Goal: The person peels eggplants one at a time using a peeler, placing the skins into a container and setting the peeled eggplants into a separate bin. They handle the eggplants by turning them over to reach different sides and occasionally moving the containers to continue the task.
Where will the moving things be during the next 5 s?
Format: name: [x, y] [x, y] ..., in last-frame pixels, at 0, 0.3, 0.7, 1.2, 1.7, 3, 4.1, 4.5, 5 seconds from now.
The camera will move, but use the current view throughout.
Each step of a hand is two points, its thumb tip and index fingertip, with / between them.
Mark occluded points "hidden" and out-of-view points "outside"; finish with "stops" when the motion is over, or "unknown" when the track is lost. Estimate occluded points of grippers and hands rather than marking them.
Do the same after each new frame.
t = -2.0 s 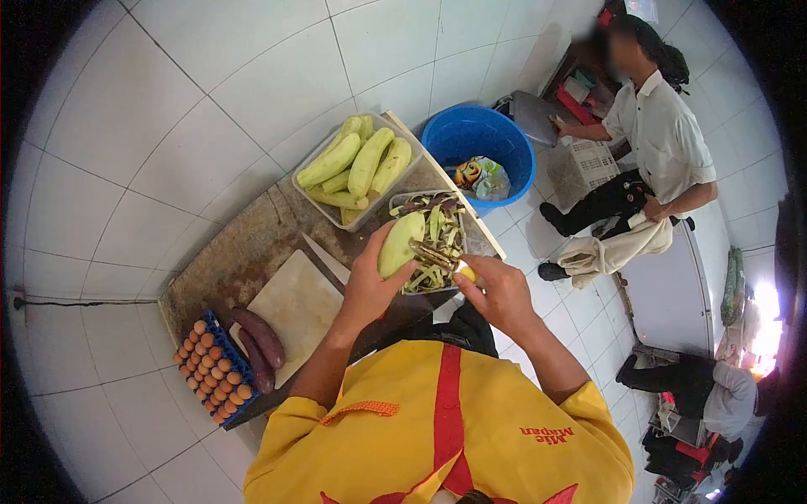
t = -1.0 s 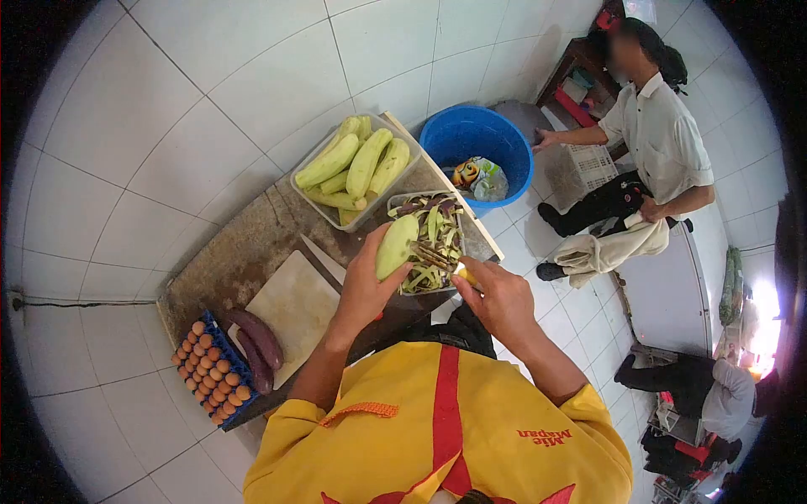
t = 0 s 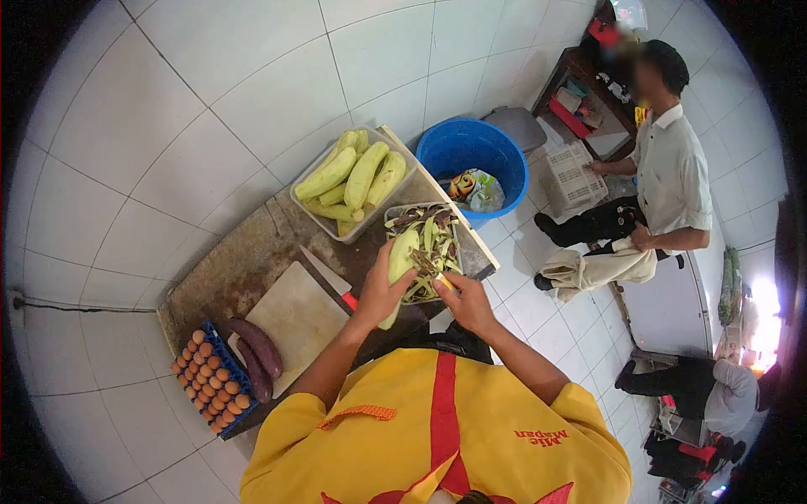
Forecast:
peeled pale green eggplant: [398, 272] [398, 257] [393, 268] [361, 274] [380, 256] [394, 262] [391, 255] [396, 253] [386, 268]
left hand: [413, 271]/[396, 240] [407, 274]/[397, 239] [387, 289]/[396, 253] [370, 301]/[388, 291] [388, 279]/[393, 263] [402, 265]/[386, 234] [403, 261]/[380, 231] [407, 262]/[388, 231] [399, 280]/[399, 249]

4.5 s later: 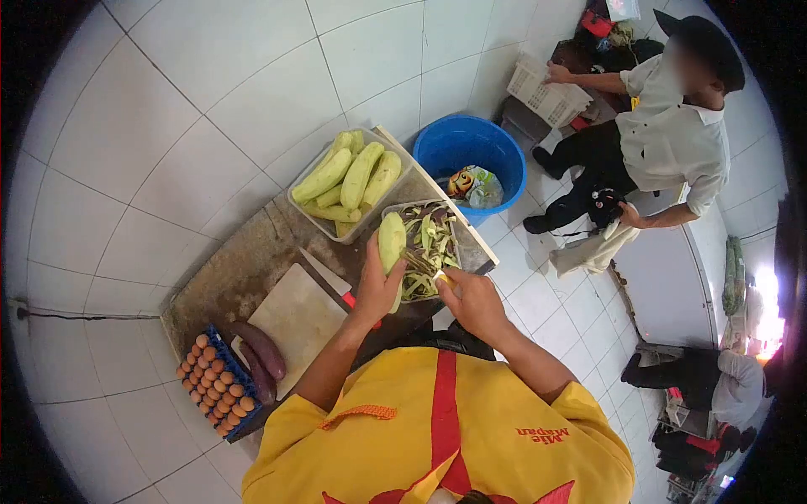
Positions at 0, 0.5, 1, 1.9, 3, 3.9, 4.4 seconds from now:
peeled pale green eggplant: [392, 252] [382, 267] [359, 270] [372, 245] [396, 269] [377, 290] [374, 278]
peeler with yellow and white handle: [438, 275] [438, 278] [420, 279] [447, 245] [453, 275] [454, 278] [448, 255]
left hand: [403, 261]/[383, 230] [395, 278]/[395, 248] [377, 288]/[372, 282] [408, 245]/[401, 247] [414, 264]/[408, 235] [414, 281]/[418, 259] [412, 254]/[412, 258]
right hand: [440, 283]/[445, 276] [442, 287]/[451, 278] [436, 293]/[433, 280] [463, 258]/[458, 239] [450, 281]/[456, 280] [456, 287]/[465, 279] [456, 264]/[461, 252]

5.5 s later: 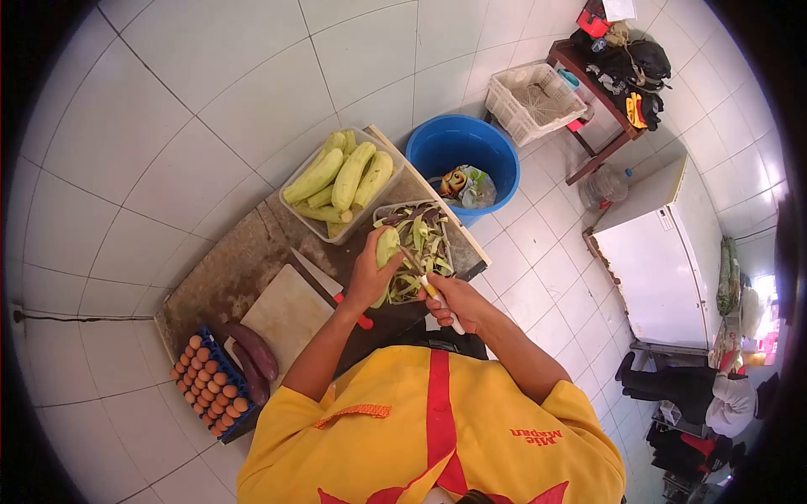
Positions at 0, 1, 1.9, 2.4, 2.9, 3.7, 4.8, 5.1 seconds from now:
peeled pale green eggplant: [386, 255] [393, 257] [375, 287] [353, 286] [374, 276] [368, 281] [365, 285] [363, 287]
peeler with yellow and white handle: [427, 285] [424, 288] [435, 245] [425, 259] [428, 261] [430, 261] stops
left hand: [401, 254]/[388, 230] [399, 267]/[389, 238] [397, 275]/[394, 254] [325, 241]/[373, 237] [367, 239]/[385, 242] [371, 241]/[384, 244] [379, 248]/[387, 248] [380, 252]/[388, 252]
right hand: [428, 274]/[423, 296] [426, 279]/[423, 299] [414, 255]/[419, 263] [416, 266]/[423, 261] [427, 270]/[438, 266] [431, 270]/[448, 268] stops

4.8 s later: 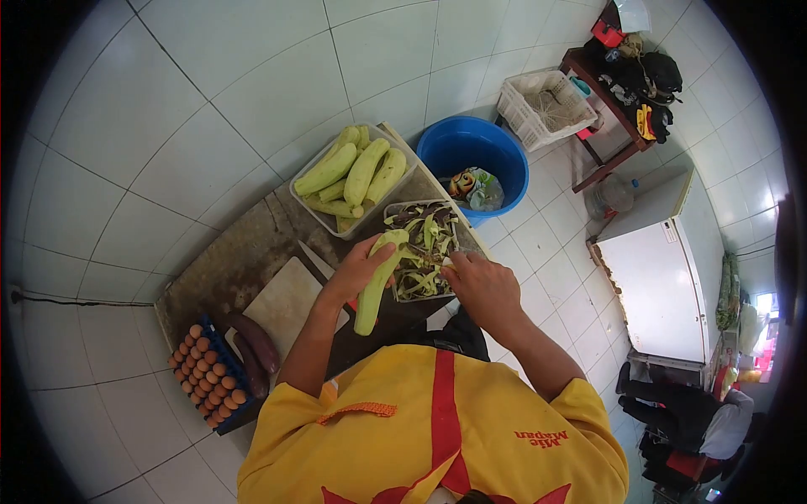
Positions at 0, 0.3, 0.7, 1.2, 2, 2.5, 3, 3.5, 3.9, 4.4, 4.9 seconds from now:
peeled pale green eggplant: [376, 281] [374, 283] [380, 279] [394, 264] [399, 242] [398, 224] [393, 227] [376, 222] [370, 244] [346, 220] [349, 162]
peeler with yellow and white handle: [444, 262] [444, 266] [437, 272] [433, 292] [429, 295] [427, 294] [433, 290] [465, 276] [472, 261] [481, 260] [489, 258]
left hand: [393, 244]/[399, 245] [393, 249]/[401, 250] [395, 245]/[403, 243] [397, 245]/[395, 230] [401, 253]/[391, 224] [405, 246]/[385, 228] [398, 254]/[394, 237] [381, 230]/[358, 211] [342, 215]/[346, 202] [332, 176]/[327, 166] [362, 162]/[346, 136]
right hand: [447, 271]/[462, 271] [445, 271]/[458, 274] [435, 274]/[444, 284] [428, 270]/[423, 295] [428, 276]/[417, 304] [429, 278]/[415, 306] [432, 276]/[426, 303] [467, 260]/[453, 285] [469, 259]/[465, 279] [478, 259]/[473, 280] [484, 260]/[478, 278]

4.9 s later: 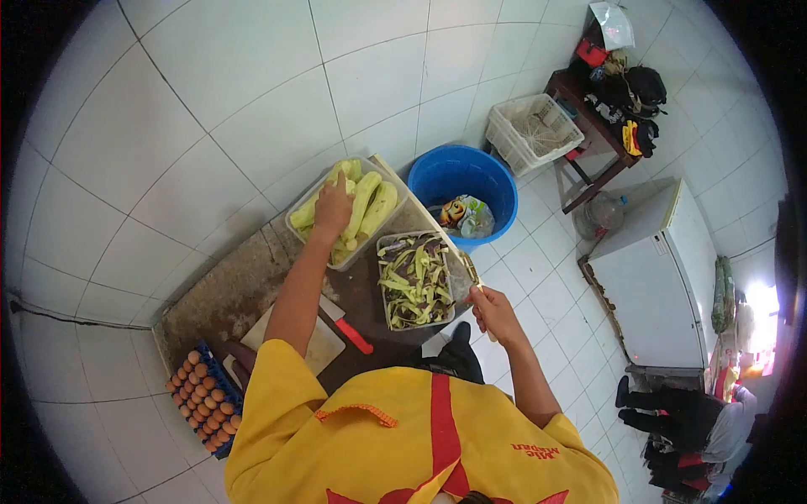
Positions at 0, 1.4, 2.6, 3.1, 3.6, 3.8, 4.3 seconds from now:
peeled pale green eggplant: [343, 195] [329, 213] stops
peeler with yellow and white handle: [478, 286] [451, 293] [399, 275] [448, 244] [436, 274] [432, 290] [433, 286]
large purple eggplant: [241, 354] [252, 332] [308, 273] [308, 296] [310, 297] [355, 286] [406, 288]
left hand: [355, 196]/[340, 171] [246, 338]/[250, 326] [292, 279]/[309, 269] [293, 298]/[310, 288] [313, 298]/[314, 284] [374, 311]/[353, 268] [384, 268]/[410, 265]
right hand: [474, 288]/[468, 306] [443, 298]/[450, 297] [396, 280]/[397, 255] [444, 248]/[449, 235] [424, 282]/[433, 278] [424, 268]/[408, 292] [410, 294]/[423, 267]

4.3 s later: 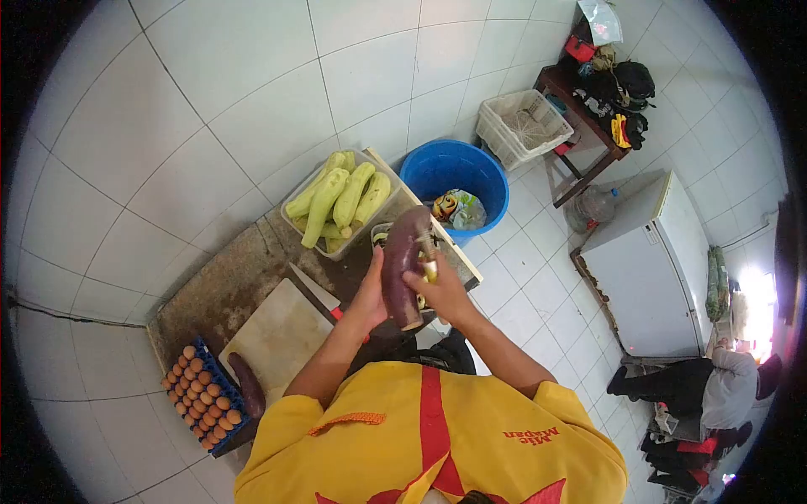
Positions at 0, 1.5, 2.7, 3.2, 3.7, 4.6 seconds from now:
peeler with yellow and white handle: [429, 266] [410, 296] [419, 270] [421, 298] [422, 293] [405, 286]
large purple eggplant: [402, 265] [380, 255] [372, 299] [370, 250] [371, 241] [379, 254]
left hand: [380, 249]/[405, 248] [352, 243]/[385, 250] [356, 280]/[379, 291] [340, 238]/[382, 243] [342, 227]/[386, 240] [354, 237]/[388, 246]
right hand: [406, 273]/[418, 248] [409, 305]/[415, 296] [421, 257]/[410, 282] [419, 305]/[422, 296] [418, 300]/[423, 293] [400, 288]/[413, 283]

